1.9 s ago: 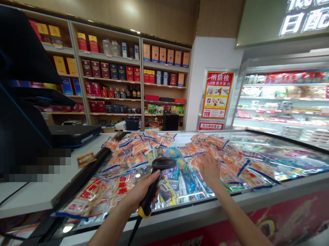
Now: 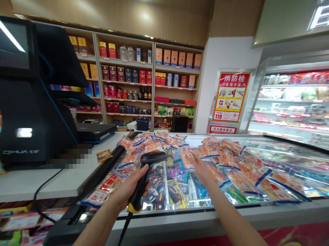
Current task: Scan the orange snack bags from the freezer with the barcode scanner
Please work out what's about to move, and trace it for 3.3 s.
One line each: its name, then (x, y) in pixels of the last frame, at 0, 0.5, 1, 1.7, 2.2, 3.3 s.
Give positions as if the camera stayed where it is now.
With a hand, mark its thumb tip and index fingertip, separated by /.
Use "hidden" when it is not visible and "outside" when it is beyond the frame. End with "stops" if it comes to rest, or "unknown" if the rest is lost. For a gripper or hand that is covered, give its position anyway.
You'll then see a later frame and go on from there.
black and yellow barcode scanner: (144, 178) (160, 175) (156, 173) (105, 178) (81, 193) (134, 177)
orange snack bag: (187, 157) (191, 159) (201, 162) (215, 166) stops
orange snack bag: (105, 189) (105, 189) (105, 189) (109, 190) (112, 191) (174, 156)
left hand: (148, 166)/(150, 178) (163, 164)/(169, 173) (160, 162)/(165, 169) (111, 167)/(115, 179) (90, 177)/(89, 197) (136, 163)/(141, 178)
right hand: (190, 160)/(187, 154) (197, 160)/(193, 158) unknown

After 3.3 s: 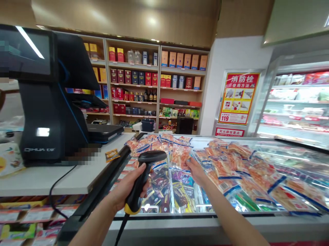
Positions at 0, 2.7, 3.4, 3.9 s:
black and yellow barcode scanner: (143, 178) (152, 163) (158, 168) (162, 168)
orange snack bag: hidden hidden (189, 142) (194, 151)
left hand: (145, 164)/(149, 179) (153, 157)/(155, 169) (160, 158)/(162, 170) (166, 157)/(171, 167)

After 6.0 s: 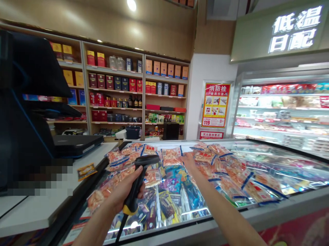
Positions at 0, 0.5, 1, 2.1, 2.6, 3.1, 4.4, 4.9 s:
black and yellow barcode scanner: (139, 179) (147, 177) (138, 180) (144, 172) (147, 180) (140, 177) (133, 190) (144, 189)
orange snack bag: hidden (209, 149) (203, 157) (203, 157) (203, 157) (203, 157) hidden hidden
orange snack bag: hidden (166, 155) (166, 155) hidden hidden (184, 160) (180, 165) hidden
left hand: (142, 168)/(147, 175) (150, 166)/(155, 173) (142, 167)/(144, 180) (147, 159)/(148, 171) (151, 166)/(154, 176) (144, 165)/(146, 176) (137, 172)/(142, 187) (147, 174)/(149, 190)

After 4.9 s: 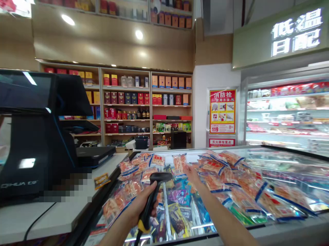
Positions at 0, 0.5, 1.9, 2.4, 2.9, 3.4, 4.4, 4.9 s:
black and yellow barcode scanner: (153, 197) (155, 192) (131, 193) (144, 196) (150, 195) (145, 192) (123, 197) (133, 195)
orange snack bag: hidden hidden (152, 200) (179, 168) (184, 168) (186, 169) (191, 175) hidden
orange snack bag: hidden hidden hidden hidden hidden hidden (152, 175) (166, 173)
left hand: (155, 182)/(157, 198) (159, 179)/(162, 189) (136, 179)/(139, 190) (147, 182)/(148, 196) (154, 182)/(156, 194) (148, 180)/(152, 190) (127, 183)/(133, 192) (137, 182)/(139, 194)

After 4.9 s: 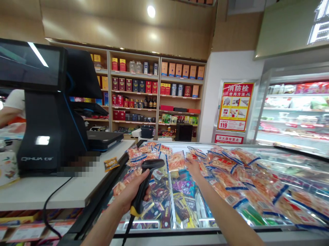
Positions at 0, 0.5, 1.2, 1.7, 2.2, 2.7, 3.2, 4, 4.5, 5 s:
black and yellow barcode scanner: (144, 182) (158, 181) (155, 181) (144, 179) (148, 173) (150, 175) (158, 173) (159, 176) (135, 177) (126, 183)
orange snack bag: (173, 163) (188, 162) (199, 168) (203, 168) stops
orange snack bag: (166, 150) (166, 150) (166, 150) (166, 150) (165, 150) (170, 148) (183, 151) (211, 156) hidden hidden
left hand: (149, 170)/(150, 183) (162, 168)/(165, 181) (160, 169)/(162, 182) (148, 168)/(150, 178) (151, 164)/(153, 176) (153, 164)/(155, 175) (162, 162)/(167, 169) (163, 164)/(165, 173) (140, 165)/(141, 176) (132, 170)/(133, 183)

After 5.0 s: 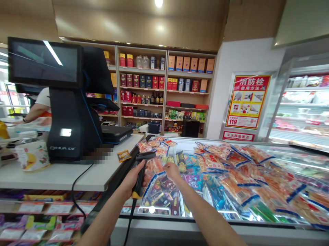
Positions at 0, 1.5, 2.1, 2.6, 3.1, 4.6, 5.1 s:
black and yellow barcode scanner: (140, 172) (173, 170) (132, 174) (140, 176) (165, 178) hidden (146, 162)
orange snack bag: (139, 178) (139, 178) (139, 178) (167, 169) (190, 155) hidden hidden
orange snack bag: (169, 143) (169, 143) (169, 143) (169, 143) (169, 143) (165, 140) (158, 143)
left hand: (145, 161)/(146, 172) (178, 159)/(180, 169) (138, 162)/(140, 173) (145, 164)/(148, 176) (170, 166)/(174, 177) unknown

